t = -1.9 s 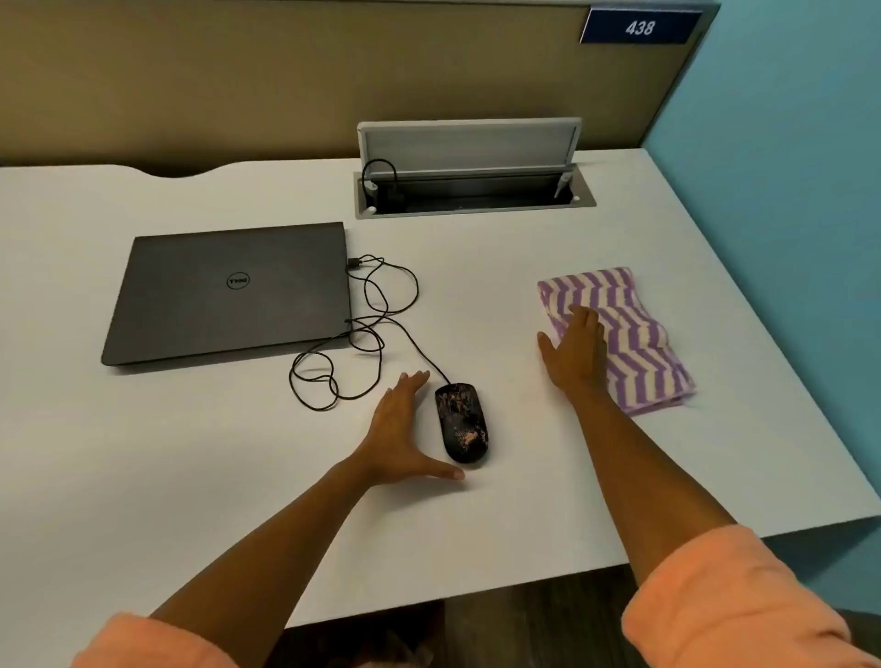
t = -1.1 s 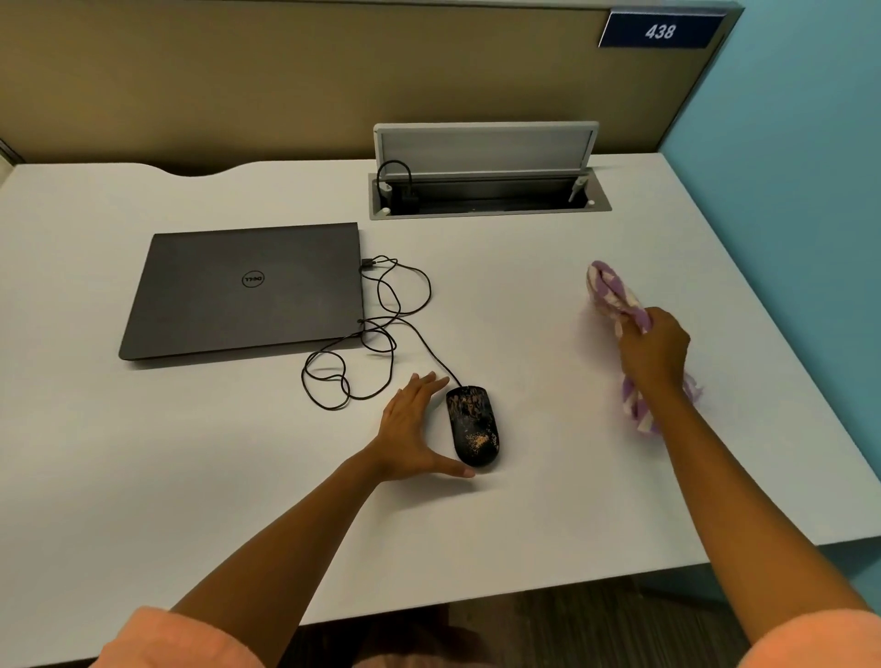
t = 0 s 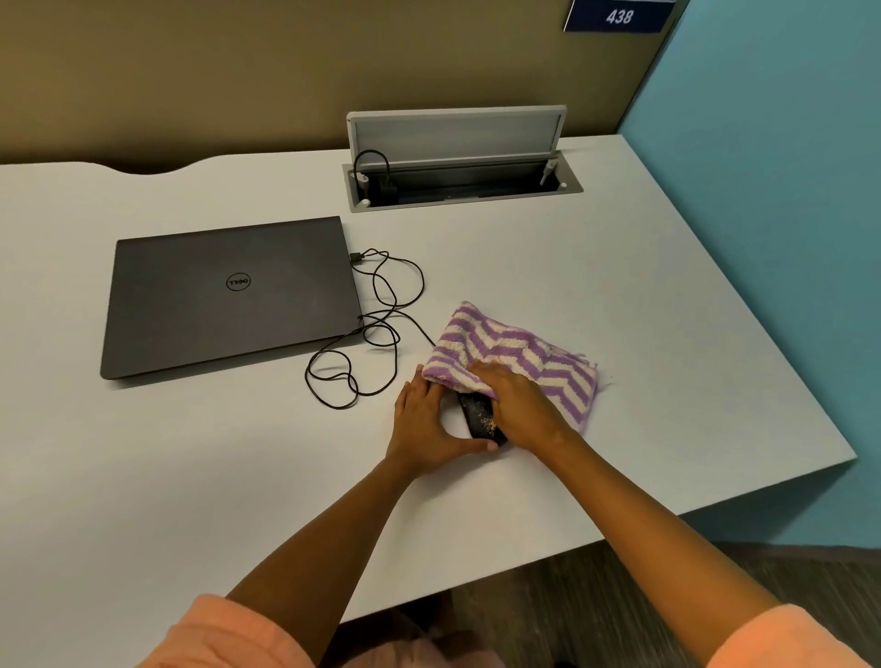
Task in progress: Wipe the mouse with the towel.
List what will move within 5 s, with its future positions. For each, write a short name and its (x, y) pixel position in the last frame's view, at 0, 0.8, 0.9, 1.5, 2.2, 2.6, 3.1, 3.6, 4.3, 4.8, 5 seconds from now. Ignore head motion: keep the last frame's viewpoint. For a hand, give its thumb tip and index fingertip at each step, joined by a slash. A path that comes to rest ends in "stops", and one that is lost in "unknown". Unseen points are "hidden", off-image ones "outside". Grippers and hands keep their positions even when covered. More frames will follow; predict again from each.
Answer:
purple and white striped towel: (516, 365) (521, 394) (521, 398) (522, 408) (552, 423) (574, 389) (501, 314) (512, 364) (508, 389) (562, 393) (591, 340)
black wired mouse: (479, 416) (496, 436) (498, 444) (490, 428) (481, 410) (483, 410) (482, 409) (479, 422) (488, 440) (484, 412) (485, 412)
right hand: (492, 391)/(473, 360) (510, 428)/(494, 403) (511, 437)/(493, 409) (510, 451)/(491, 412) (579, 429)/(557, 408) (594, 375)/(585, 351) (523, 345)/(509, 315) (468, 386)/(461, 382) (476, 419)/(463, 409) (578, 374)/(570, 383) (581, 333)/(554, 310)

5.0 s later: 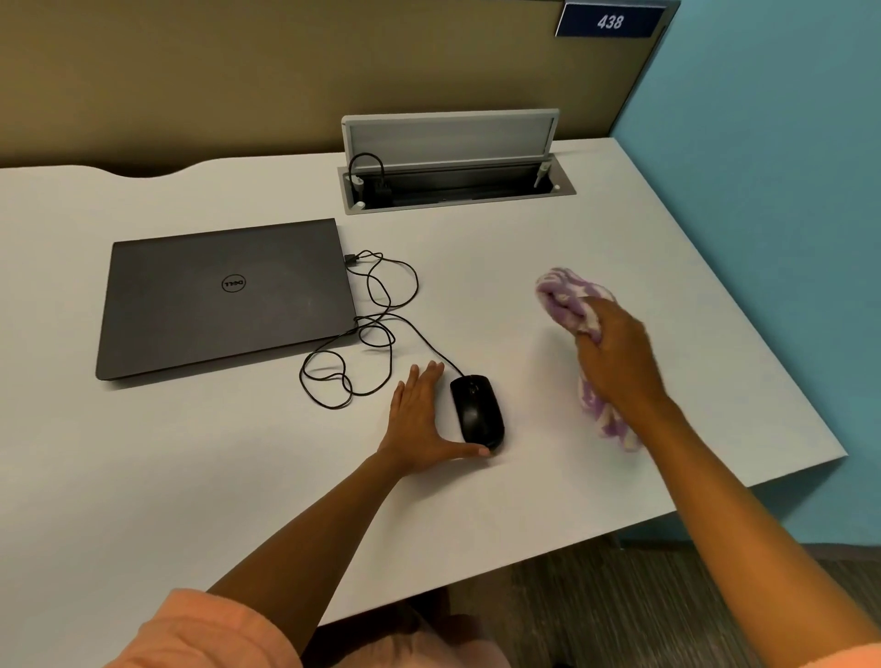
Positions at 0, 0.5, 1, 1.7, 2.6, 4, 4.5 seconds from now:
purple and white striped towel: (581, 337) (526, 371) (536, 408) (525, 373) (535, 426) (529, 394) (558, 433)
left hand: (488, 449)/(439, 363) (485, 449)/(437, 362) (484, 447)/(457, 371) (494, 445)/(446, 361) (493, 439)/(437, 359) (492, 440)/(446, 365) (498, 447)/(448, 365)
right hand: (571, 331)/(544, 308) (505, 391)/(478, 381) (534, 426)/(509, 434) (482, 386)/(458, 365) (545, 430)/(530, 442) (518, 424)/(495, 401) (560, 455)/(535, 456)

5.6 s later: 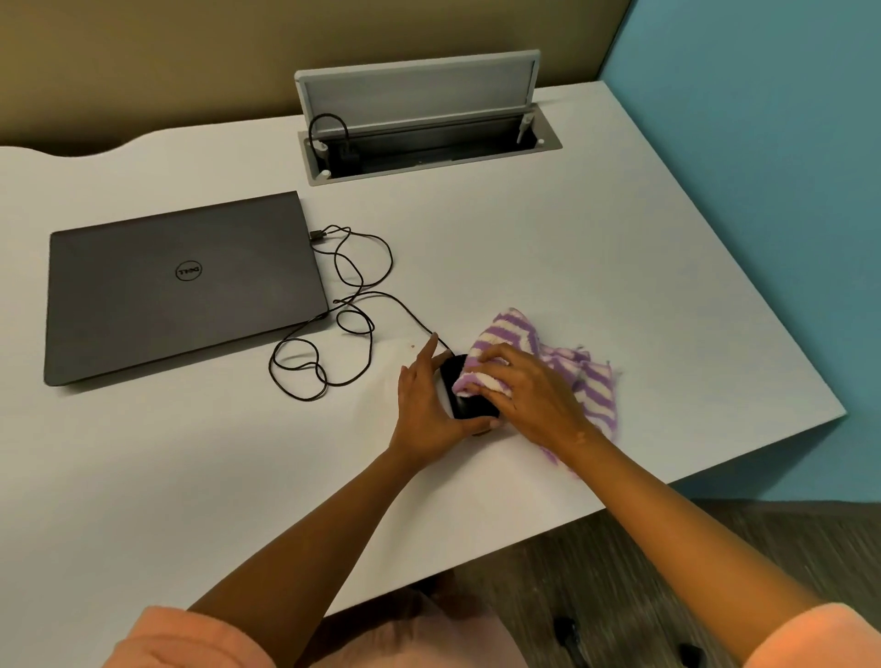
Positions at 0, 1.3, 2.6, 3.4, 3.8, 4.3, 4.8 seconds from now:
purple and white striped towel: (540, 366) (538, 383) (535, 391) (547, 408) (573, 450) (523, 397) (497, 358)
black wired mouse: (464, 390) (466, 390) (468, 396) (466, 388) (460, 387) (459, 393) (446, 391)
left hand: (501, 422)/(447, 340) (501, 424)/(428, 333) (501, 424)/(429, 332) (502, 422)/(430, 334) (496, 428)/(429, 334) (488, 432)/(427, 340) (481, 427)/(424, 338)
right hand: (478, 385)/(469, 369) (466, 337)/(468, 351) (457, 368)/(454, 368) (491, 348)/(487, 358) (503, 388)/(510, 400) (489, 382)/(510, 374) (461, 383)/(464, 360)

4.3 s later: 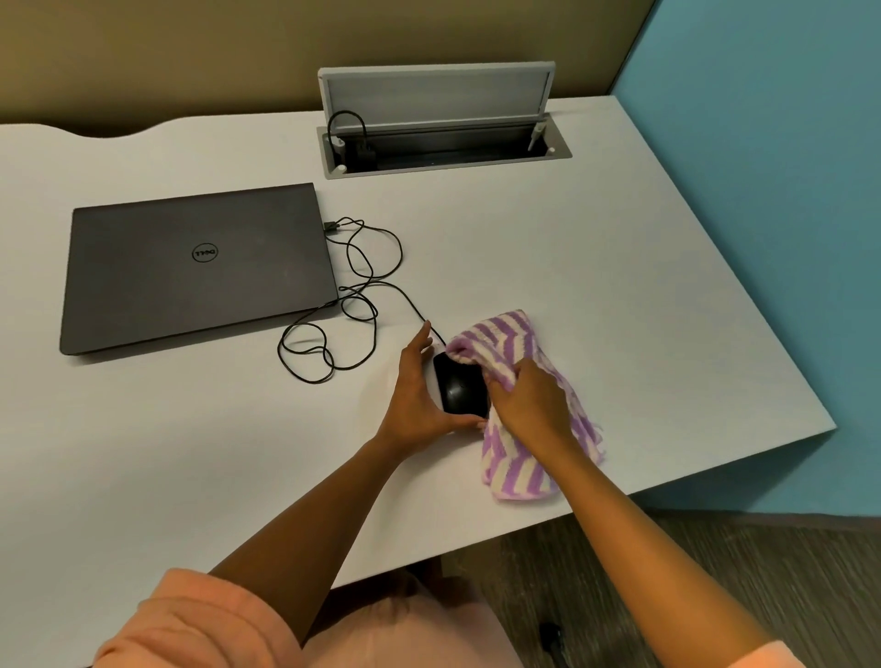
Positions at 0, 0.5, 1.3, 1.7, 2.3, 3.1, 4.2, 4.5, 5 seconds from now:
purple and white striped towel: (523, 393) (500, 352) (490, 344) (492, 336) (485, 335) (481, 338) (495, 346) (514, 393) (499, 346)
left hand: (488, 423)/(433, 332) (481, 418)/(430, 330) (483, 415)/(425, 330) (487, 419)/(428, 327) (476, 427)/(434, 341) (476, 428)/(430, 341) (477, 428)/(405, 324) stops
right hand: (491, 375)/(511, 370) (464, 375)/(467, 353) (464, 386)/(455, 361) (462, 368)/(451, 345) (465, 352)/(451, 343) (466, 353)/(454, 343) (465, 366)/(457, 351) (502, 373)/(493, 382) (463, 367)/(453, 346)

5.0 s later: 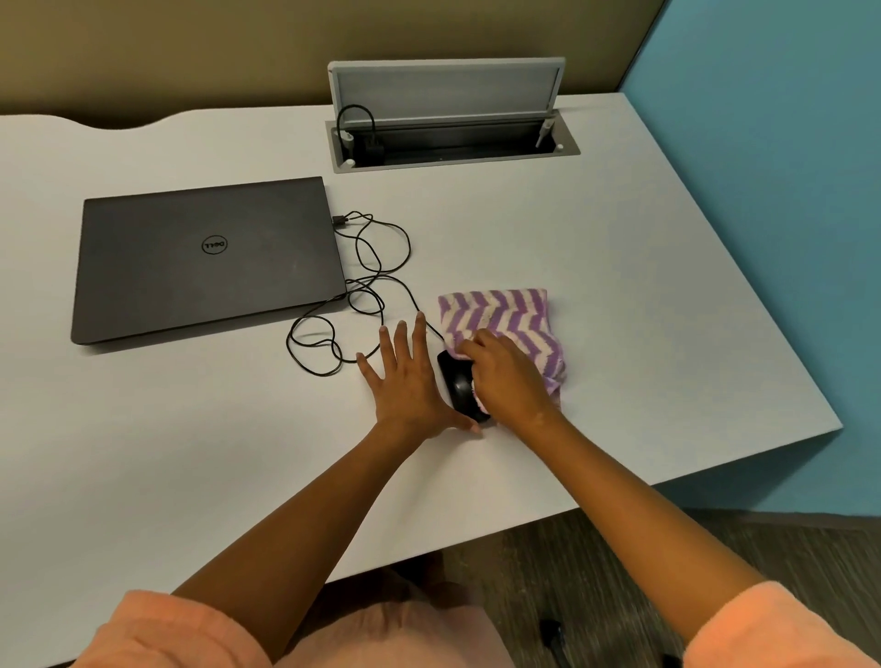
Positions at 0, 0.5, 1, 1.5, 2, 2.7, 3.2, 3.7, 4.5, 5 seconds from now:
purple and white striped towel: (507, 342) (532, 332) (504, 322) (534, 377) (526, 389) (540, 424) (522, 403) (504, 403) (596, 361) (562, 384)
black wired mouse: (461, 386) (467, 382) (466, 383) (460, 377) (456, 378) (457, 379) (450, 374) (436, 363) (461, 378) (460, 376)
left hand: (482, 422)/(414, 315) (479, 425)/(413, 314) (474, 422)/(410, 314) (480, 417)/(416, 311) (471, 421)/(418, 310) (469, 423)/(423, 308) (471, 416)/(427, 308) (460, 420)/(433, 310) (480, 421)/(441, 312) (485, 418)/(433, 311)
right hand: (471, 362)/(460, 340) (568, 284)/(553, 286) (491, 347)/(476, 337) (498, 387)/(496, 372) (536, 328)/(527, 332) (503, 414)/(504, 396) (475, 389)/(483, 363) (474, 435)/(459, 421) (567, 363)/(572, 344) (517, 374)/(520, 346)

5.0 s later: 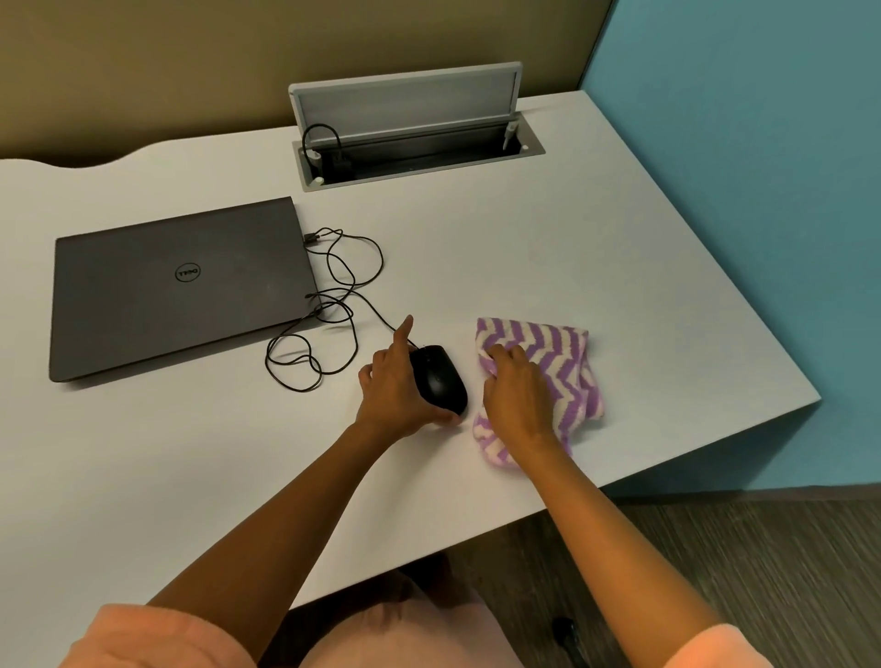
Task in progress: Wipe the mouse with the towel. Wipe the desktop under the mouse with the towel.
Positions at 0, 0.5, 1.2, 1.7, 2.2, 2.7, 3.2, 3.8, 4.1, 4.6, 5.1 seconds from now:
purple and white striped towel: (540, 379) (490, 352) (483, 347) (510, 335) (513, 342) (554, 354) (554, 354) (532, 331) (491, 311) (454, 339) (503, 446)
black wired mouse: (438, 380) (427, 380) (429, 385) (454, 371) (455, 372) (458, 371) (457, 369) (343, 321) (313, 329) (324, 339) (361, 355)
left hand: (465, 419)/(407, 318) (463, 413)/(401, 320) (461, 411)/(392, 319) (455, 410)/(414, 320) (469, 410)/(438, 310) (464, 420)/(455, 319) (466, 414)/(460, 318) (366, 369)/(335, 262) (340, 379)/(303, 273) (349, 389)/(313, 283) (383, 405)/(354, 298)
right hand: (496, 374)/(496, 345) (448, 391)/(444, 367) (444, 393)/(430, 364) (492, 332)/(480, 319) (481, 369)/(470, 349) (514, 348)/(542, 312) (510, 348)/(544, 317) (488, 329)/(499, 293) (444, 326)/(434, 286) (434, 377)/(406, 353) (499, 472)/(479, 484)

